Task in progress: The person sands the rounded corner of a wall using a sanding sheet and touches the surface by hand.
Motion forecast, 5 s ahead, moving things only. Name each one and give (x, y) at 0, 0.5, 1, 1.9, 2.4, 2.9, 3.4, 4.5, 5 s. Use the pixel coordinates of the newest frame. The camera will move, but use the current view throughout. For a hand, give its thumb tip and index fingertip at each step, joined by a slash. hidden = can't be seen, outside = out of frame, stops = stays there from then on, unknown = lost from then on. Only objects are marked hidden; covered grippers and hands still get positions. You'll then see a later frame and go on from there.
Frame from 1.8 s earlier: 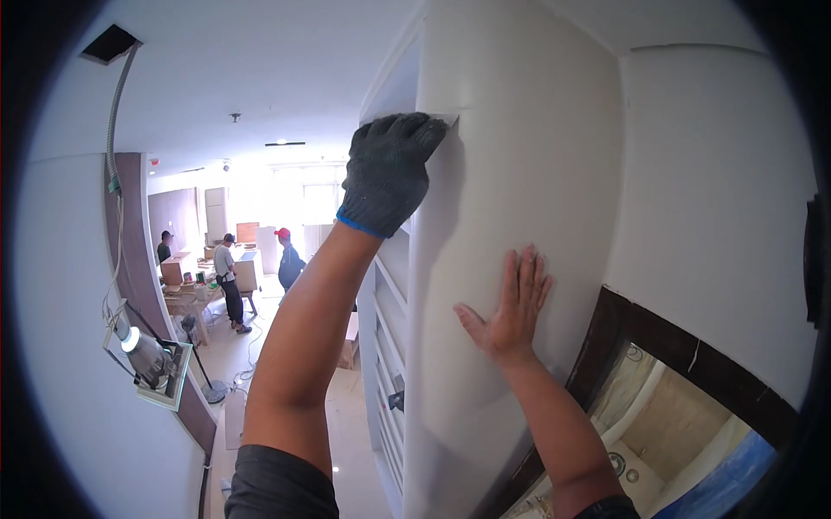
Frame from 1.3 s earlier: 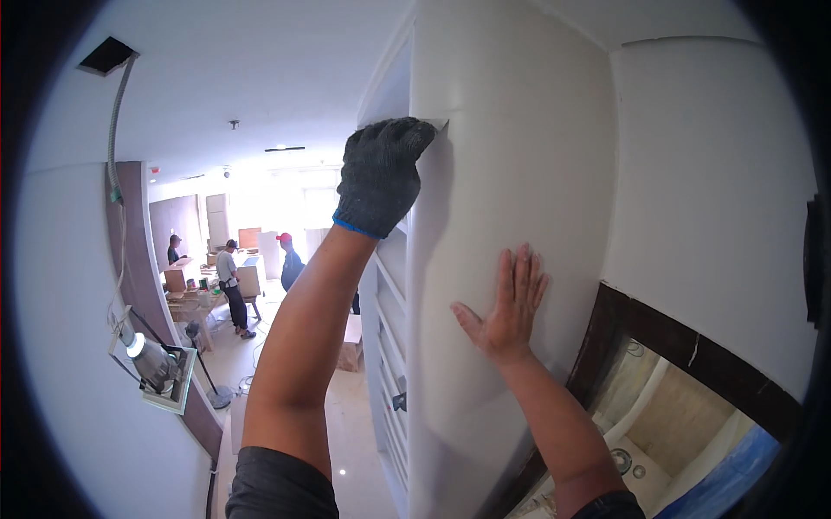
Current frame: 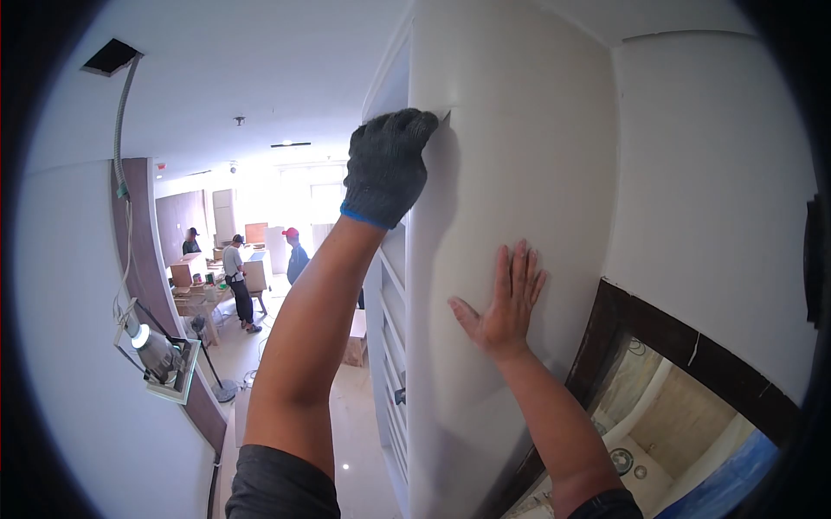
gray sanding sheet: (440, 118) (425, 83) (421, 93) (473, 91) (471, 88) (475, 96) (479, 85) (476, 97) (463, 92)
left hand: (402, 141)/(430, 121) (403, 87)/(414, 78) (405, 73)/(408, 76) (475, 65)/(492, 48) (480, 68)/(490, 52) (486, 73)/(488, 51) (495, 71)/(495, 51) (486, 71)/(483, 48) (477, 73)/(477, 57)

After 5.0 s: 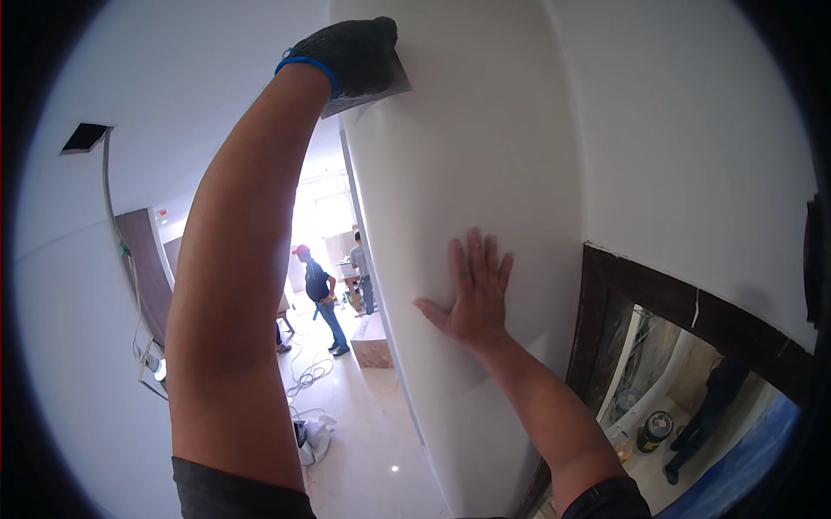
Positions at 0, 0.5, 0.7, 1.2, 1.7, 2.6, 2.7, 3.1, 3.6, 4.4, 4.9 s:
gray sanding sheet: (377, 91) (376, 96) (379, 103) (398, 435) (380, 445) (392, 114) (398, 61) (381, 57) (376, 67) (374, 75) (371, 75)
left hand: (383, 69)/(383, 53) (388, 72)/(377, 51) (380, 80)/(384, 60) (392, 433)/(385, 411) (375, 444)/(367, 433) (365, 156)/(335, 130) (402, 182)/(347, 150) (440, 229)/(375, 189) stops

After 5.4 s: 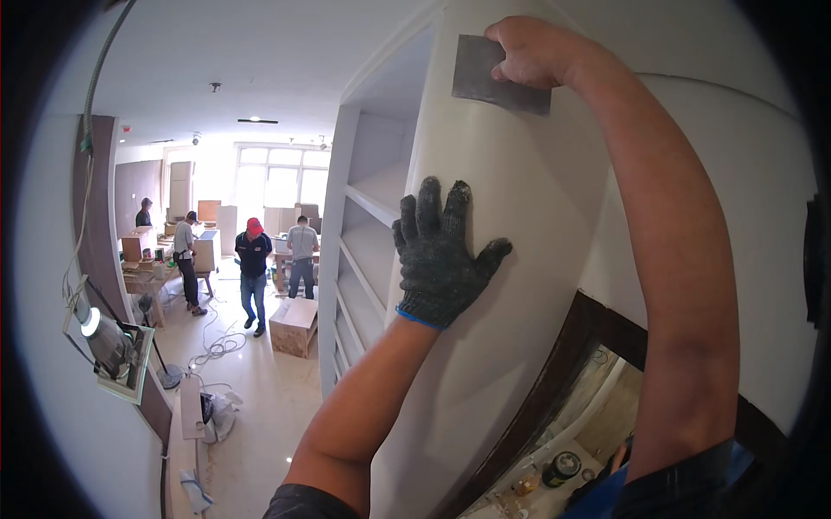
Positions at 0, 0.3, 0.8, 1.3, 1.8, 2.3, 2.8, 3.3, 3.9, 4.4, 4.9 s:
gray sanding sheet: (499, 75) (498, 73) (456, 140) (468, 119) (486, 145) (496, 140) (494, 135) (490, 134) (484, 130) (491, 135) (482, 127)
left hand: (498, 246)/(454, 190) (497, 247)/(454, 190) (463, 220)/(417, 178) (456, 169)/(455, 136) (447, 166)/(458, 131) (448, 155)/(465, 126) (447, 151)/(465, 126) (439, 151)/(457, 122) stops
right hand: (499, 73)/(490, 47) (497, 72)/(489, 47) (487, 166)/(470, 140) (480, 156)/(472, 132) (495, 162)/(510, 119) (482, 160)/(525, 117) stops

